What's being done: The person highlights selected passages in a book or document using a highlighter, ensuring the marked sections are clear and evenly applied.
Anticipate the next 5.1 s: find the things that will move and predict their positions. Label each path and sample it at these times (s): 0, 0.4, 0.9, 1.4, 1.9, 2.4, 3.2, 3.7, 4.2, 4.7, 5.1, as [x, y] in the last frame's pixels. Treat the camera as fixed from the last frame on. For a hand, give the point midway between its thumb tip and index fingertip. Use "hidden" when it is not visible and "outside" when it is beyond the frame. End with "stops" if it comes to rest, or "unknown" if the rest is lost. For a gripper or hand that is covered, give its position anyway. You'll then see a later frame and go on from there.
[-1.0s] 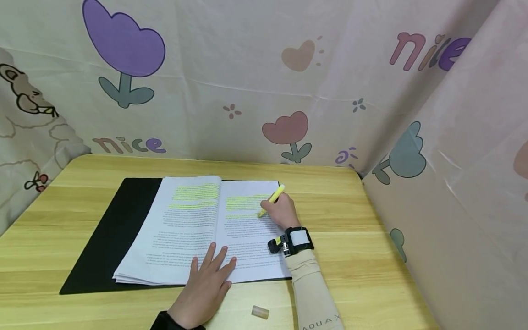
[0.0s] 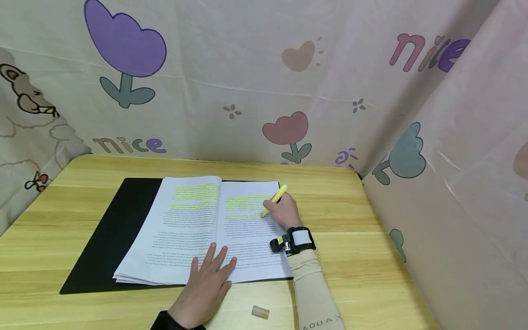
yellow highlighter: [275, 200] [276, 199] [278, 200] [279, 200] [281, 199] [283, 199] [284, 200] [284, 200] [298, 196] [269, 195] [251, 203]
right hand: [263, 206] [265, 206] [266, 205] [268, 205] [269, 204] [271, 204] [272, 205] [274, 204] [287, 199] [262, 197] [239, 207]

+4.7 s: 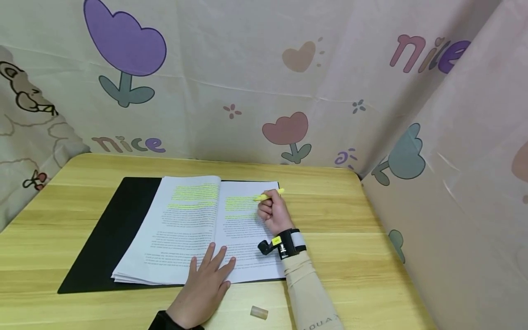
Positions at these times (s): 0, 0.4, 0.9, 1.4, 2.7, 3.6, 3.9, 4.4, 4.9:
yellow highlighter: [269, 195] [251, 203] [245, 207] stops
right hand: [262, 197] [239, 207] [233, 211] [234, 213] stops

